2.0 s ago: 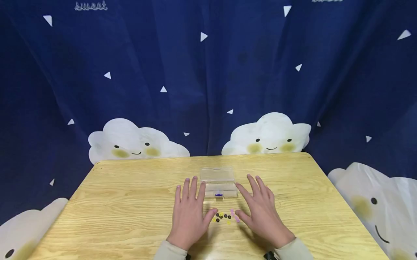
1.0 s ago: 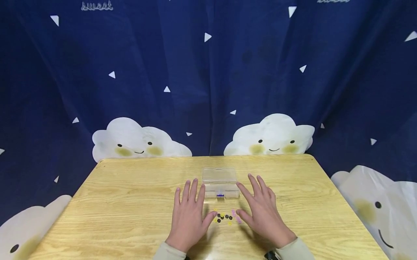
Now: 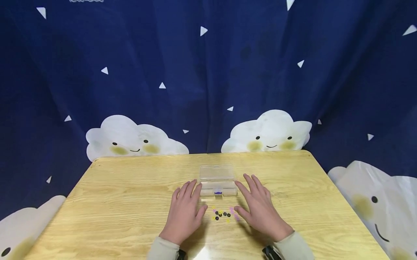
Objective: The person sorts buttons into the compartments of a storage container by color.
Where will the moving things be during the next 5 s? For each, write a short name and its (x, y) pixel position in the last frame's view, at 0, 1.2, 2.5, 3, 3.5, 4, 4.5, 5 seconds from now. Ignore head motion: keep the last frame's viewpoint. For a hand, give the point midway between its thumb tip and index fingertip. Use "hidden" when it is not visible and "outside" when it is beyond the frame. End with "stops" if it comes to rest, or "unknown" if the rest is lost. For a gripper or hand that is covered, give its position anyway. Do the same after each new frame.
left hand: (206, 194) (202, 188) (202, 182) (204, 182) (205, 182) (205, 182) (205, 185) (205, 186)
right hand: (237, 194) (236, 192) (225, 187) (224, 188) (221, 187) (221, 187) (225, 186) (233, 188)

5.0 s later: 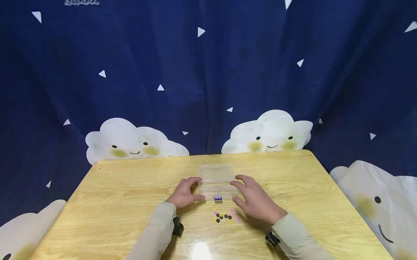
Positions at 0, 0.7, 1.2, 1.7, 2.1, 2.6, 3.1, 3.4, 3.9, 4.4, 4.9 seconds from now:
right hand: (233, 190) (236, 196) (230, 204) (224, 208) (217, 211) (216, 212) (215, 210) (215, 209) (217, 208) stops

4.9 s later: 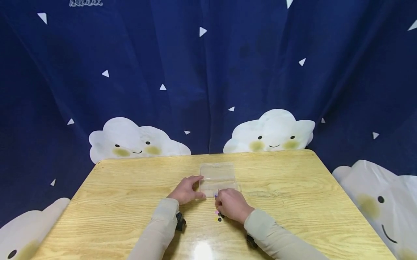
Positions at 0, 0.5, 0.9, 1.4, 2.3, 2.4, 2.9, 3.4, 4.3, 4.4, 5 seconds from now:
small yellow button: (217, 207) (216, 204) (217, 195) (219, 190) (216, 178) (215, 178) (213, 176) (213, 176) (207, 179) stops
right hand: (221, 208) (219, 206) (219, 195) (221, 189) (218, 179) (217, 179) (215, 176) (214, 177) (209, 179) stops

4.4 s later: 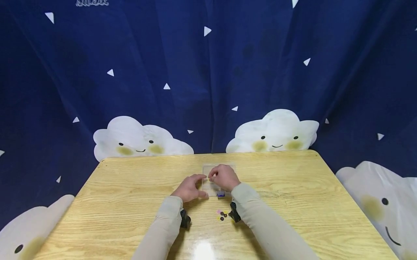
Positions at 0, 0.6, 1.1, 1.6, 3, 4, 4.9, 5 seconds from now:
right hand: (212, 179) (211, 179) (210, 179) (209, 180) (227, 174) (237, 186) (242, 208) (241, 208)

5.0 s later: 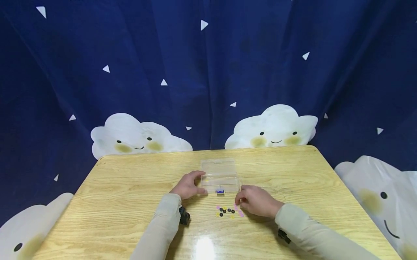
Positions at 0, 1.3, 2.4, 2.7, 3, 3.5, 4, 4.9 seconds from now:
small pink button: (236, 205) (234, 204) (235, 204) (235, 205) (235, 205) (237, 198) (237, 186) (233, 184)
right hand: (240, 205) (236, 204) (238, 205) (239, 205) (239, 205) (240, 198) (239, 186) (235, 184)

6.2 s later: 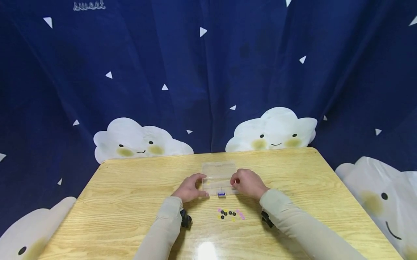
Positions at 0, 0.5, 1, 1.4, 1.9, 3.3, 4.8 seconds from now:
right hand: (234, 185) (234, 186) (234, 185) (234, 199) (235, 207) (232, 212) (232, 211)

